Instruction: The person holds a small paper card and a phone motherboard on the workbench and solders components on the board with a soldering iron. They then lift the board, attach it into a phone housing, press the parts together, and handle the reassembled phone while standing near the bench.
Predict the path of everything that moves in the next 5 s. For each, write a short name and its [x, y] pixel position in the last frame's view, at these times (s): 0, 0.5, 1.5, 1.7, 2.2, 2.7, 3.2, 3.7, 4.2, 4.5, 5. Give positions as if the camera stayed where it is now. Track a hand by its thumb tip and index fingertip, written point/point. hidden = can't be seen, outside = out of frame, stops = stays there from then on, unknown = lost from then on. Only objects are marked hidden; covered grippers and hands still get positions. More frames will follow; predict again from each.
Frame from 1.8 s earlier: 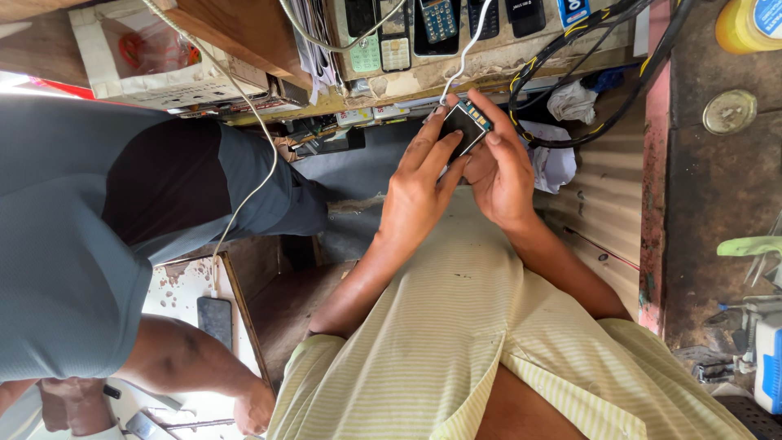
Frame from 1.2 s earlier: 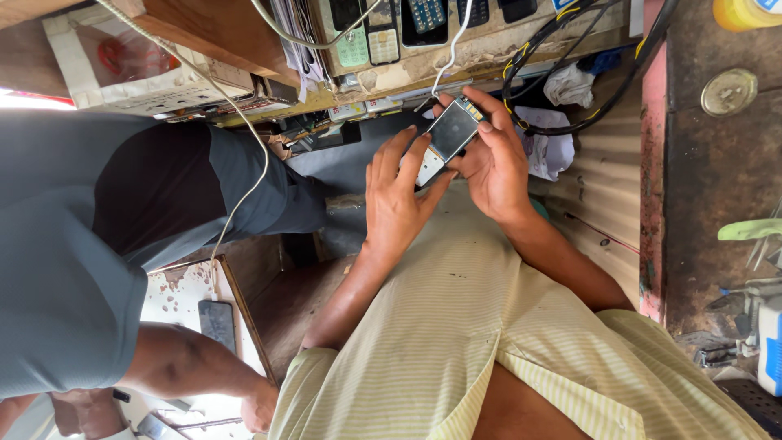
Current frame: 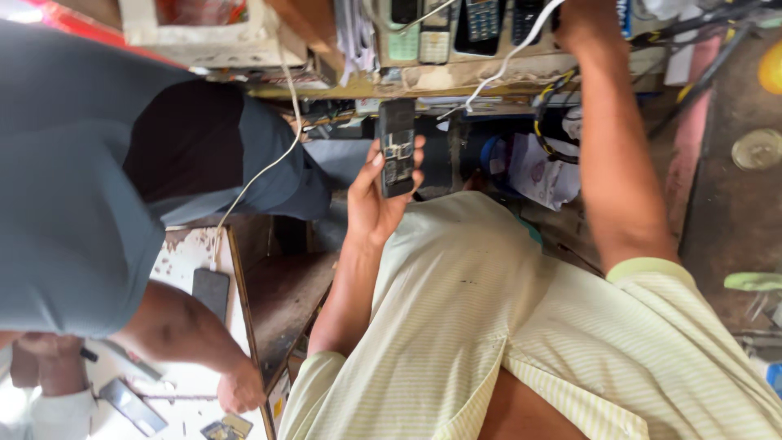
partly disassembled keypad phone: [397, 148] [404, 135] [438, 129] [438, 128] [446, 123] [456, 122] [461, 194] [461, 211] stops
black phone battery with an orange strip: [594, 14] [600, 9] [432, 151] [431, 149] [440, 142] hidden hidden hidden hidden hidden hidden
left hand: [380, 156]/[393, 138] [385, 142]/[404, 122] [416, 138]/[432, 120] [417, 136]/[433, 119] [431, 132]/[438, 110] [463, 152]/[446, 115] [452, 217]/[438, 165] [456, 237]/[447, 192] stops

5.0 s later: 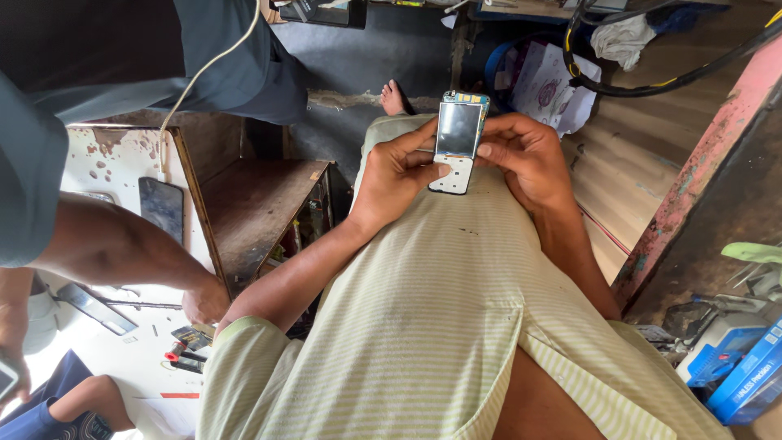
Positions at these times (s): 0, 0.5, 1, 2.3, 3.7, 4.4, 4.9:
partly disassembled keypad phone: [457, 143] [455, 146] [452, 127] [463, 84] [403, 57] [459, 146] [429, 155]
left hand: [445, 171]/[445, 112] [444, 173]/[441, 117] [448, 162]/[438, 94] [450, 125]/[437, 33] [409, 113]/[385, 57] [463, 168]/[432, 138] [442, 183]/[407, 160]
right hand: [484, 145]/[479, 127] [483, 147]/[471, 136] [481, 151]/[469, 124] [476, 118]/[479, 78] [430, 83]/[425, 46] [483, 148]/[468, 123] [454, 155]/[434, 132]

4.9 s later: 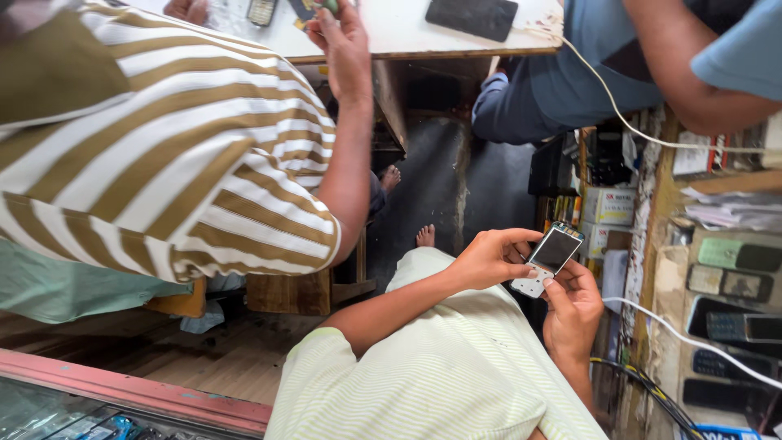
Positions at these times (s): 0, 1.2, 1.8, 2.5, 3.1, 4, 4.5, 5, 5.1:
partly disassembled keypad phone: [547, 259] [503, 260] [492, 270] [493, 269] [496, 266] [527, 275] [532, 273] stops
left hand: [533, 276]/[541, 241] [488, 275]/[496, 241] [479, 287]/[490, 250] [479, 286]/[490, 248] [480, 287]/[490, 247] [344, 320]/[341, 312] [350, 345]/[345, 334] stops
right hand: [548, 280]/[561, 259] [507, 279]/[517, 256] [496, 293]/[506, 271] [496, 292]/[506, 268] [485, 294]/[508, 262] [500, 300]/[541, 262] [505, 294]/[544, 258] stops

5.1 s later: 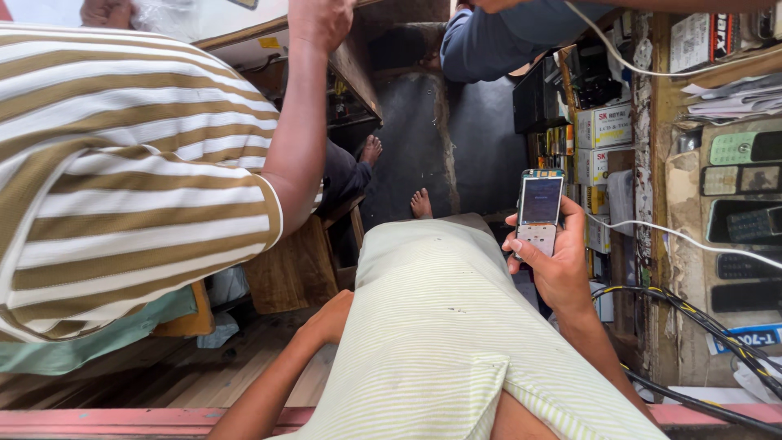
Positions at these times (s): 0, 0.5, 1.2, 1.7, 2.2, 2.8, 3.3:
partly disassembled keypad phone: [539, 214] [539, 213] [538, 210] [487, 194] [419, 187] [400, 193] [402, 192]
left hand: [371, 327]/[366, 316] [375, 324]/[368, 312] [456, 214]/[447, 211] [486, 213]/[489, 176] [445, 208]/[426, 169] [431, 211]/[412, 179] [429, 205]/[412, 171]
right hand: [515, 241]/[547, 197] [517, 240]/[545, 196] [518, 235]/[547, 192] [473, 229]/[501, 174] [481, 191]/[489, 141] [396, 41]/outside [303, 107]/[303, 83]

